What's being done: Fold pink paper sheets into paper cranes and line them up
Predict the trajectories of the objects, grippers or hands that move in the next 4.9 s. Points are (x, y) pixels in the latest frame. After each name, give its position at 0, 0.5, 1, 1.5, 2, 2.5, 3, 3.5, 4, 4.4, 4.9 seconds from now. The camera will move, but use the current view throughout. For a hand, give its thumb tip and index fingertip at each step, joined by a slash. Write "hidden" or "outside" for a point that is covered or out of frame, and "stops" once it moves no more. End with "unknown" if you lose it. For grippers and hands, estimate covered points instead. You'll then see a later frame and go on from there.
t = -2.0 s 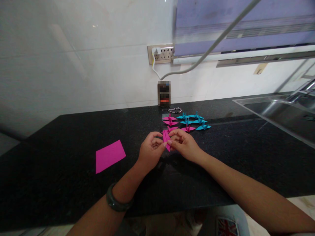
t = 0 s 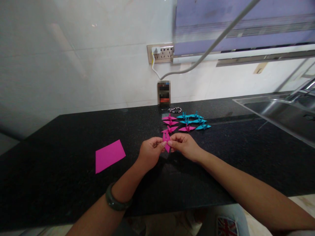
pink paper crane: (167, 141) (167, 143) (166, 137) (166, 140) (164, 147) (164, 148) (166, 149) (165, 151) (163, 149) stops
right hand: (169, 143)/(169, 145) (168, 144)/(170, 147) (170, 143)/(168, 142) (169, 141)/(170, 137) (169, 141)/(169, 141) (170, 141)/(168, 143) (173, 145)/(170, 143) (173, 146)/(172, 148) (173, 147)/(168, 148) (174, 147)/(170, 148) (172, 140)/(173, 147)

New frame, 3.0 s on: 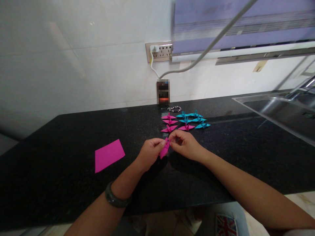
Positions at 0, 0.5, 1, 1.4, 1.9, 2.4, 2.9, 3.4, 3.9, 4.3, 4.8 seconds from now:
pink paper crane: (165, 148) (164, 150) (163, 148) (162, 148) (162, 147) (164, 150) (167, 145) (169, 146) (168, 142) stops
left hand: (167, 142)/(169, 146) (170, 146)/(170, 147) (167, 141)/(168, 144) (166, 141)/(166, 145) (164, 139)/(166, 143) (168, 141)/(167, 143) (167, 142)/(163, 134) (168, 144)/(168, 153) (167, 142)/(168, 150) (165, 141)/(167, 147) (165, 141)/(167, 147)
right hand: (172, 144)/(169, 142) (173, 145)/(171, 147) (172, 146)/(168, 147) (173, 146)/(169, 147) (171, 139)/(173, 146) (169, 143)/(173, 149) (167, 145)/(168, 148) (169, 144)/(172, 149) (172, 142)/(171, 147) (170, 141)/(168, 146) (170, 141)/(169, 145)

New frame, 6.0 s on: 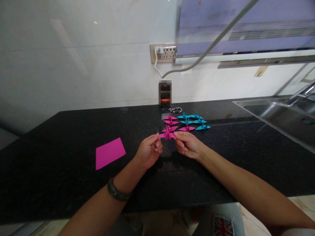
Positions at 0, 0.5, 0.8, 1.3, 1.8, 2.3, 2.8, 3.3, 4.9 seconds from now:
pink paper crane: (167, 134) (166, 134) (159, 133) (165, 148) (165, 159) (163, 161) (166, 153) (163, 122) (156, 119)
left hand: (159, 135)/(158, 140) (157, 134)/(156, 139) (154, 131)/(150, 139) (160, 140)/(154, 146) (164, 148)/(157, 152) (163, 150)/(156, 154) (161, 138)/(161, 148) (161, 139)/(161, 148) unknown
right hand: (175, 134)/(179, 139) (178, 129)/(182, 137) (187, 118)/(188, 129) (170, 140)/(166, 140) (173, 150)/(171, 151) (173, 155)/(167, 154) (176, 149)/(176, 151) (170, 120)/(172, 124) (116, 160)/(117, 158)

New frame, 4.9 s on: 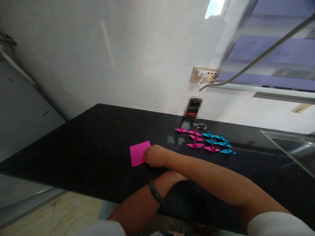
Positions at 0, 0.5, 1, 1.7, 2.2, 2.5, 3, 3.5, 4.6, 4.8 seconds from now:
pink paper sheet: (140, 153) (142, 150) (161, 132) (193, 157) (197, 149) (197, 150) (198, 152) (198, 153) (200, 150) (203, 153)
right hand: (147, 161)/(147, 159) (149, 157)/(150, 158) (175, 137)/(174, 136) (203, 157)/(199, 153) (200, 152)/(197, 149) (199, 153)/(199, 153) (203, 150)/(200, 154) stops

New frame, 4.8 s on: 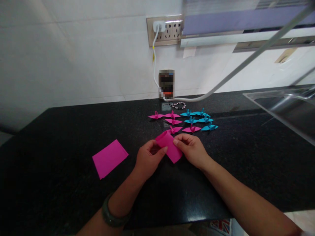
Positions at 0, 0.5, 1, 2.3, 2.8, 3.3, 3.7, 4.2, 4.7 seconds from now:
pink paper sheet: (170, 146) (170, 157) (167, 153) (163, 156) (164, 150) (166, 147) stops
left hand: (167, 149)/(164, 143) (166, 153)/(169, 155) (162, 148)/(165, 150) (162, 144)/(164, 147) (161, 143)/(162, 148) (165, 146)/(163, 151) (163, 145)/(163, 151) (166, 147)/(164, 152) (164, 147)/(164, 153)
right hand: (175, 140)/(174, 144) (175, 153)/(171, 156) (176, 151)/(173, 153) (172, 155)/(165, 155) (169, 146)/(172, 152) (169, 145)/(173, 151) (167, 150)/(171, 155) (167, 151)/(169, 156) (167, 152)/(173, 157)

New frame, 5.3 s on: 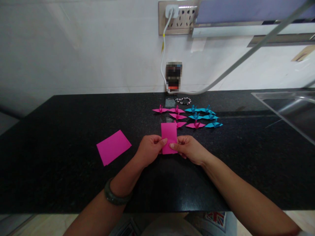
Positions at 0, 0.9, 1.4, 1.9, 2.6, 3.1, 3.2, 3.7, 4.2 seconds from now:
pink paper sheet: (169, 138) (172, 142) (172, 144) (173, 147) (173, 143) (164, 134) (163, 133) (175, 146) (173, 143)
left hand: (168, 140)/(166, 147) (171, 144)/(168, 149) (170, 143)/(167, 150) (172, 146)/(168, 152) (172, 142)/(168, 149) (163, 134)/(162, 142) (161, 133)/(160, 140) (174, 145)/(169, 152) (171, 143)/(168, 149)
right hand: (171, 145)/(174, 150) (170, 143)/(169, 144) (173, 139)/(171, 140) (177, 135)/(176, 137) (179, 132)/(179, 141) (170, 140)/(171, 147) (170, 142)/(171, 148) (181, 130)/(181, 136) (177, 138)/(172, 137)

